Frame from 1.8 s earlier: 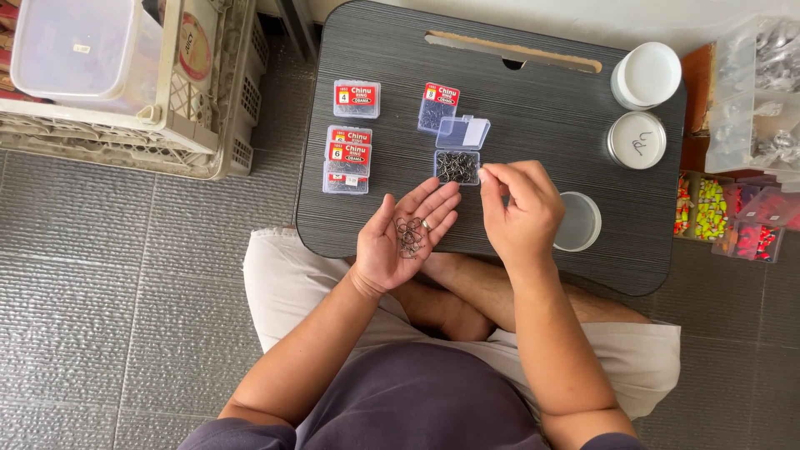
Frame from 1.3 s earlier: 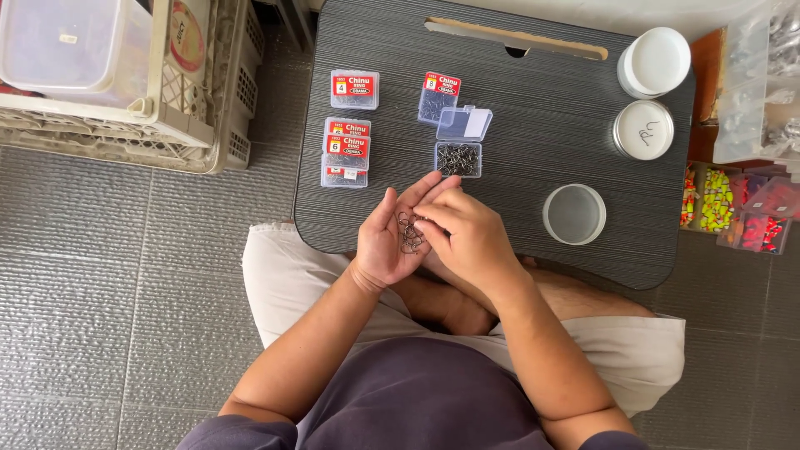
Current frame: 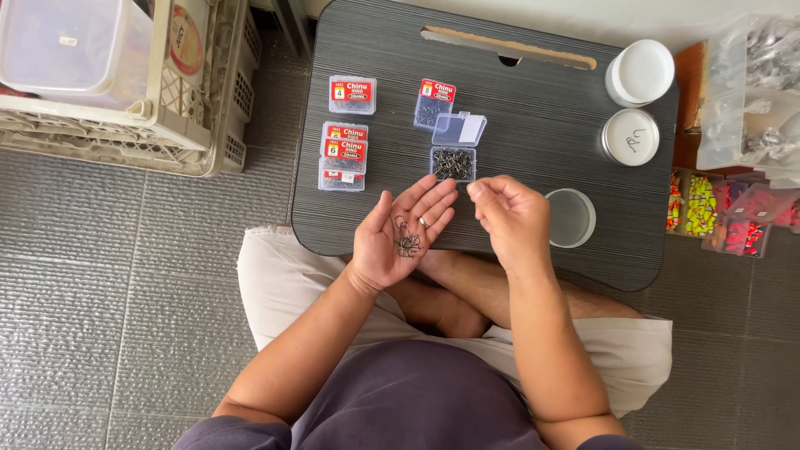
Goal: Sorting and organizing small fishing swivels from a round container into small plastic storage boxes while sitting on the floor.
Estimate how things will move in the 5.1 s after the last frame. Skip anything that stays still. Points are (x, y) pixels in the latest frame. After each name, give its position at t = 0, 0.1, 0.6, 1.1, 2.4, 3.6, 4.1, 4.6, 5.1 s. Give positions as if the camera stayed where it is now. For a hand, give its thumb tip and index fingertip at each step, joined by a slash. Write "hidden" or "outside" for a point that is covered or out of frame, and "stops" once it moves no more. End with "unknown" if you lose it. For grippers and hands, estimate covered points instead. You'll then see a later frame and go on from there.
right hand: (475, 187)/(471, 188) (481, 178)/(476, 179) (436, 244)/(432, 233) (431, 235)/(429, 237) (461, 201)/(458, 193) (427, 212)/(427, 210) (428, 218)/(430, 216) (430, 213)/(431, 204) (493, 219)/(489, 215)

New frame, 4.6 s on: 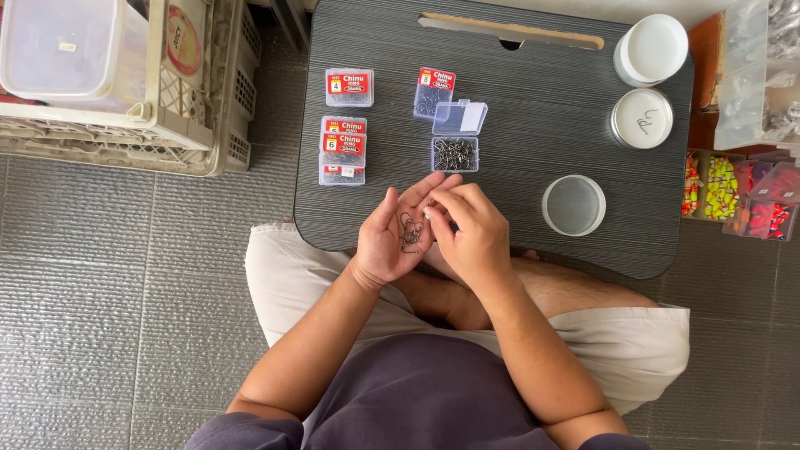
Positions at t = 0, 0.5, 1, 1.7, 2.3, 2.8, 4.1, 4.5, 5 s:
bunch of small dark fishing hooks: (409, 231) (405, 226) (488, 192) (534, 194) (534, 194) (534, 194) (533, 195) (526, 196) (517, 192)
left hand: (389, 192)/(438, 176) (380, 182)/(429, 162) (467, 160)/(496, 138) (484, 222)/(492, 195) (512, 253)/(521, 213) (491, 234)/(492, 230) (491, 223)/(501, 191) (471, 212)/(483, 176) (477, 216)/(490, 182)
right hand: (430, 205)/(431, 196) (496, 209)/(492, 205) (530, 214)/(528, 214) (529, 232)/(528, 223) (532, 235)/(531, 216) (524, 236)/(512, 220) (515, 230)/(506, 203) (521, 229)/(513, 204) (528, 201)/(529, 193)

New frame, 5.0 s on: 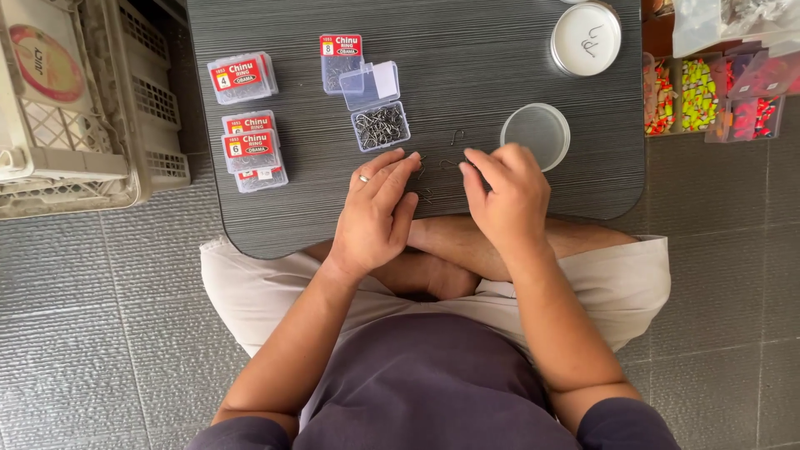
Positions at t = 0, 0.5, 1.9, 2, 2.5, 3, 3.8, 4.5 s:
left hand: (413, 194)/(416, 155) (408, 191)/(409, 152) (408, 192)/(413, 161) (409, 193)/(414, 162) (404, 191)/(409, 157) (399, 187)/(403, 153) (375, 190)/(378, 159) (362, 172)/(363, 146)
right hand: (469, 164)/(468, 155) (487, 139)/(482, 130) (500, 190)/(499, 193) (497, 195)/(491, 193) (490, 195)/(484, 191) (496, 189)/(489, 173) (527, 184)/(522, 175) (512, 187)/(507, 175)

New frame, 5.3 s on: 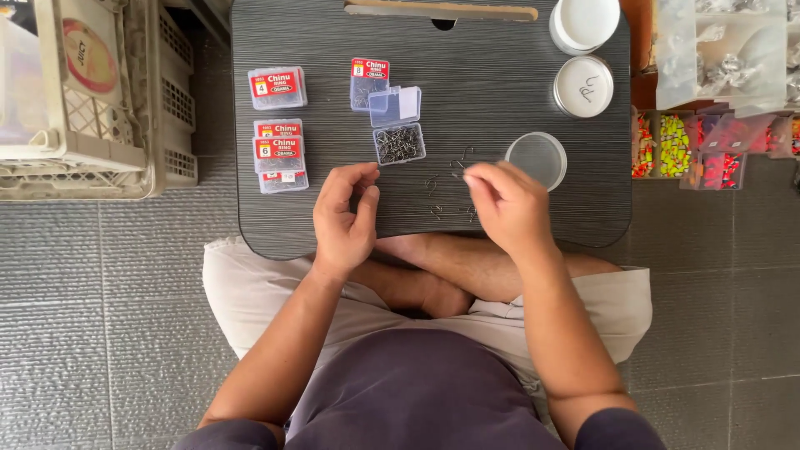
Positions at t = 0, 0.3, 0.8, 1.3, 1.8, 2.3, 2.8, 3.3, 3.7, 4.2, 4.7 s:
right hand: (469, 174)/(464, 174) (416, 148)/(411, 138) (496, 224)/(499, 219) (500, 207)/(504, 210) (502, 199)/(505, 202) (406, 151)/(412, 145) (474, 228)/(484, 225) (474, 214)/(480, 216) (483, 199)/(483, 202) (406, 146)/(409, 150) (491, 200)/(493, 197)

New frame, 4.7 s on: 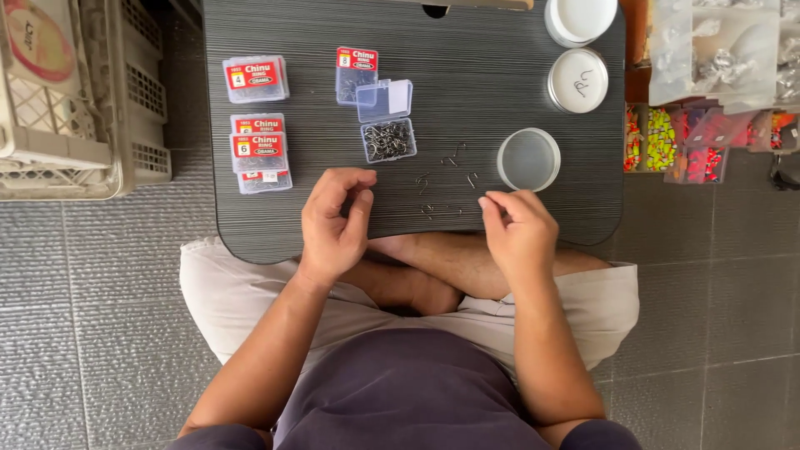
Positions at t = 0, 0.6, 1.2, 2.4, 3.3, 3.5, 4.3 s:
left hand: (363, 188)/(373, 178) (359, 188)/(369, 180) (360, 191)/(370, 178) (361, 190)/(369, 180) (374, 150)/(372, 76) (395, 177)/(390, 126) (393, 160)/(376, 149)
right hand: (484, 199)/(486, 195) (464, 182)/(463, 186) (394, 150)/(398, 148) (446, 175)/(442, 180) (445, 216)/(437, 211) (459, 224)/(453, 220) (476, 220)/(469, 215)

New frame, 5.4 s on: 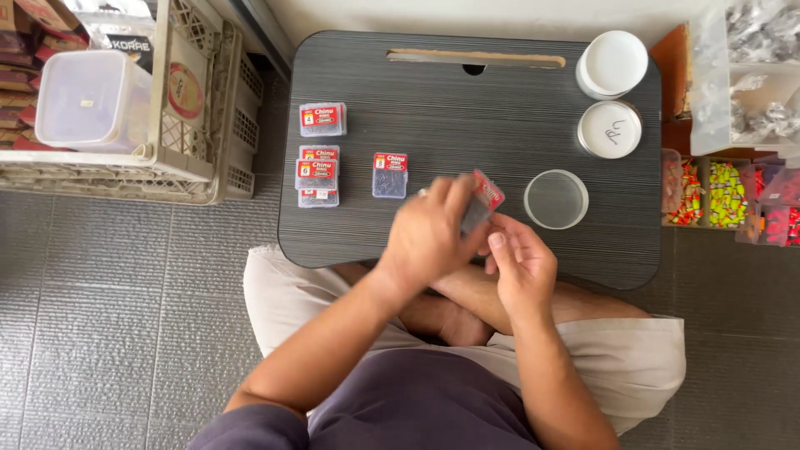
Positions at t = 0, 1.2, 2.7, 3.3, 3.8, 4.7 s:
clear plastic hook box with red Chinu size 8 label: (481, 201) (412, 239) (412, 228) stops
left hand: (482, 230)/(471, 185) (405, 241)/(389, 218) (393, 224)/(387, 200) stops
right hand: (493, 233)/(491, 218) (442, 253)/(438, 243) (484, 194)/(493, 191) (485, 184)/(491, 175) (461, 197)/(459, 198) (459, 202)/(460, 207)

